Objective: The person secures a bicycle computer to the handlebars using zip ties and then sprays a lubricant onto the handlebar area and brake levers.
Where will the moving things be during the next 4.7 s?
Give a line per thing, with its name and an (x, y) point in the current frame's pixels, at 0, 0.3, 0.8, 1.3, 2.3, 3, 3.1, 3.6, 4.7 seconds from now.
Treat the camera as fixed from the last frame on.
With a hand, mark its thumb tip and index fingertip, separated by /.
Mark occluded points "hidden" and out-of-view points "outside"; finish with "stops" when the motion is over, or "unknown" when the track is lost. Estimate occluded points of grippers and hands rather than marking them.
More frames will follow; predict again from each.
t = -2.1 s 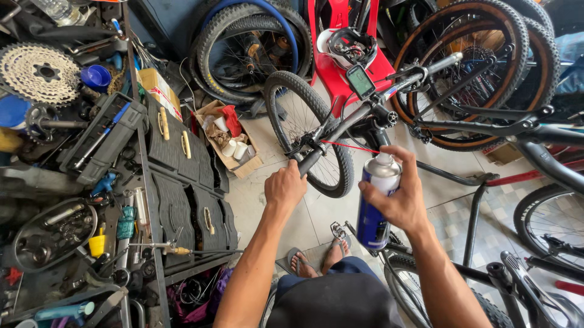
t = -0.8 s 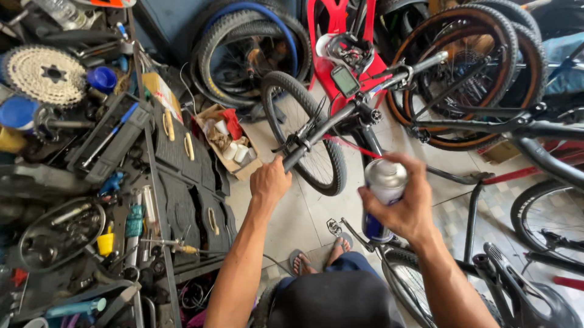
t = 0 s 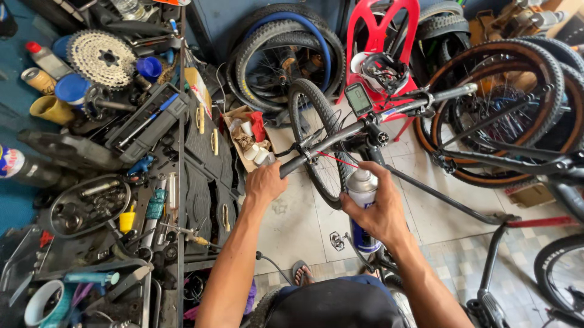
blue spray can with red straw: (364, 210) (344, 202) (320, 190) (313, 189) (312, 189) (313, 190) stops
black mountain bike: (370, 149) (365, 152) (360, 152) (357, 152) (357, 155) stops
left hand: (284, 177)/(279, 171) (276, 177)/(272, 168) (272, 177)/(267, 170) (269, 178)/(264, 170) stops
right hand: (343, 197)/(365, 164) (322, 191)/(335, 157) (301, 183)/(304, 150) (293, 182)/(295, 151) stops

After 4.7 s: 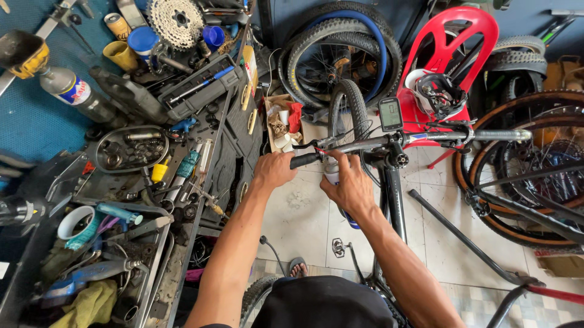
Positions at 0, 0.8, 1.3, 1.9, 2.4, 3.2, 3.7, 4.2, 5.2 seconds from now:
blue spray can with red straw: (341, 191) (338, 197) (333, 198) (371, 216) (328, 206) (324, 195) stops
black mountain bike: (390, 169) (385, 167) (383, 166) (381, 163) (381, 164) stops
right hand: (324, 180)/(331, 151) (321, 184)/(332, 154) (319, 184)/(333, 156) (385, 188)/(426, 175) (313, 192)/(329, 167) (308, 184)/(320, 158) stops

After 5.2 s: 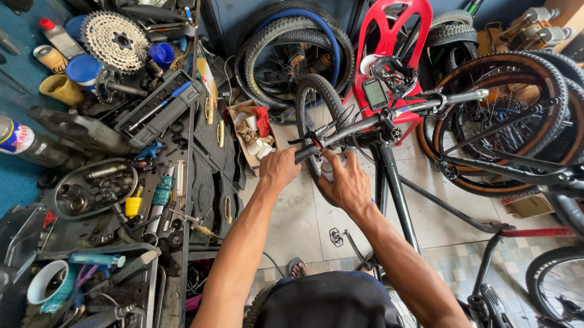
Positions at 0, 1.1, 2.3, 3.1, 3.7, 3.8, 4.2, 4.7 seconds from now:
blue spray can with red straw: (339, 187) (343, 190) (365, 185) (355, 178) (355, 175) (355, 176) (362, 172) (355, 176)
black mountain bike: (381, 147) (382, 148) (369, 148) stops
left hand: (296, 164)/(291, 159) (293, 164)/(290, 160) (279, 170)/(274, 162) (274, 173)/(269, 167) stops
right hand: (321, 178)/(326, 151) (324, 181)/(330, 155) (345, 170)/(359, 139) (333, 168)/(337, 138) (333, 163)/(341, 135) (334, 162)/(342, 134) (340, 159)/(347, 129) (333, 164)/(338, 134)

